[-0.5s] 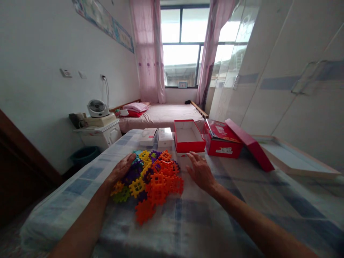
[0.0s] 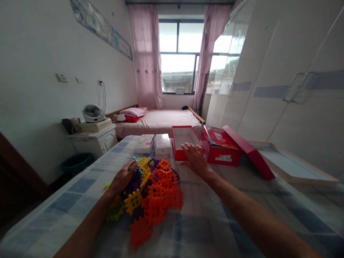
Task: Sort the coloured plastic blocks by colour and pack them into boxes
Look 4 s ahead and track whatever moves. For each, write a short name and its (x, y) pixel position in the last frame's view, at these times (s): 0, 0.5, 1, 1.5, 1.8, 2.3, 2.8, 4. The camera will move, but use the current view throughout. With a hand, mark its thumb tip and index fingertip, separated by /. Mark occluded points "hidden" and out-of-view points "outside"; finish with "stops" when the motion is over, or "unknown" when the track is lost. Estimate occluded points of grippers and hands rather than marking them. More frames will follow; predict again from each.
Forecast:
pile of multicoloured plastic blocks: (148, 192) (149, 193) (152, 192) (158, 196) (160, 197) (159, 194) (167, 195) (170, 190)
right hand: (186, 161)/(181, 146) (182, 156)/(178, 143) (185, 186)/(185, 172) (185, 189)/(187, 170) (187, 187)/(188, 170) (184, 190)/(186, 171) (183, 193)/(186, 170) (193, 181)/(192, 169)

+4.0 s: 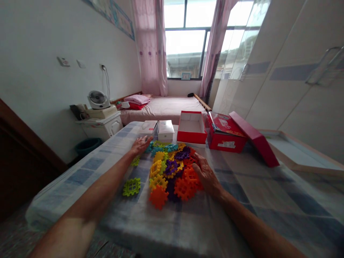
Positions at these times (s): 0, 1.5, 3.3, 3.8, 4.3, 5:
pile of multicoloured plastic blocks: (172, 172) (175, 177) (187, 175) (183, 179) stops
left hand: (156, 138)/(152, 138) (146, 171)/(142, 157) (195, 215)/(202, 194) unknown
right hand: (193, 164)/(193, 154) (200, 158)/(198, 151) (225, 158)/(221, 154) (243, 173)/(244, 165) (232, 172)/(232, 164) (212, 166)/(208, 160)

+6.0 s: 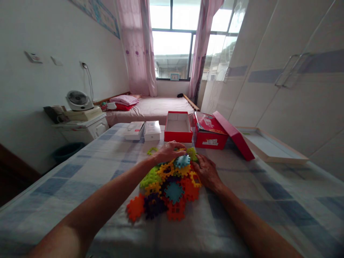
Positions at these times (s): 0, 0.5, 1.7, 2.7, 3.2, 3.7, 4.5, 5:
pile of multicoloured plastic blocks: (170, 182) (171, 179) (170, 176) (171, 176) (170, 176) (170, 175) (170, 171) (172, 168)
left hand: (185, 153)/(185, 151) (161, 217)/(174, 188) (147, 221)/(167, 198) (144, 205)/(156, 190) (109, 185)/(106, 172) (181, 217)/(190, 206) (144, 217)/(159, 187) (171, 162)/(169, 148)
right hand: (194, 164)/(191, 160) (195, 163)/(194, 157) (195, 163)/(194, 157) (196, 164)/(194, 159) (195, 163)/(195, 156) (196, 162)/(197, 154) (195, 164)/(194, 157) (196, 166)/(193, 161)

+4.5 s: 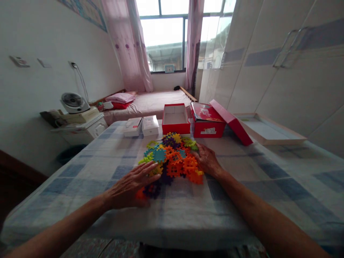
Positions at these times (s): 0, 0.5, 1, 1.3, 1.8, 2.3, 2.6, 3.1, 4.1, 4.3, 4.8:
lime green plastic blocks: hidden hidden (192, 145) (192, 145) (192, 145) (196, 145) (198, 144) (203, 138) (218, 143) (247, 153) (258, 159)
left hand: (148, 205)/(160, 178) (170, 154)/(167, 140) (153, 132)/(156, 132) (148, 138)/(151, 141) (152, 140)/(154, 145) (153, 141)/(155, 145) stops
right hand: (194, 154)/(193, 147) (196, 156)/(193, 152) (200, 156)/(199, 145) (194, 178)/(189, 160) (196, 144)/(199, 141) (195, 150)/(198, 142) (198, 149)/(201, 143) (203, 138)/(204, 137) (218, 140)/(220, 135) (246, 149)/(247, 145) (205, 144)/(203, 139)

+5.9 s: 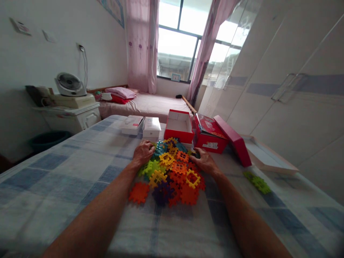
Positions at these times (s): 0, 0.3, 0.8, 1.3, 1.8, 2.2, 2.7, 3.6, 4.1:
lime green plastic gear pieces: hidden (196, 152) (199, 148) (178, 158) (175, 162) (160, 167) (150, 167) (188, 156) (241, 172)
right hand: (192, 155)/(193, 149) (200, 151)/(196, 149) (205, 144)/(200, 145) (181, 156)/(177, 149) (180, 158)/(175, 153) (167, 166)/(162, 160) (147, 169)/(155, 163) (192, 150)/(188, 150) (240, 166)/(240, 167)

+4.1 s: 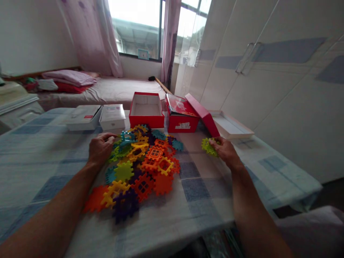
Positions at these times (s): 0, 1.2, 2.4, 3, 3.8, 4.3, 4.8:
lime green plastic gear pieces: (210, 146) (206, 157) stops
lime green plastic gear block: (124, 171) (118, 170) (123, 158) (116, 156) (211, 151) (208, 159) (208, 159)
right hand: (209, 141)/(210, 141) (120, 177)/(115, 165) (126, 152)/(127, 148) (124, 154)/(128, 154) (213, 141)/(213, 144) (175, 146)/(173, 144) (154, 153)/(154, 154)

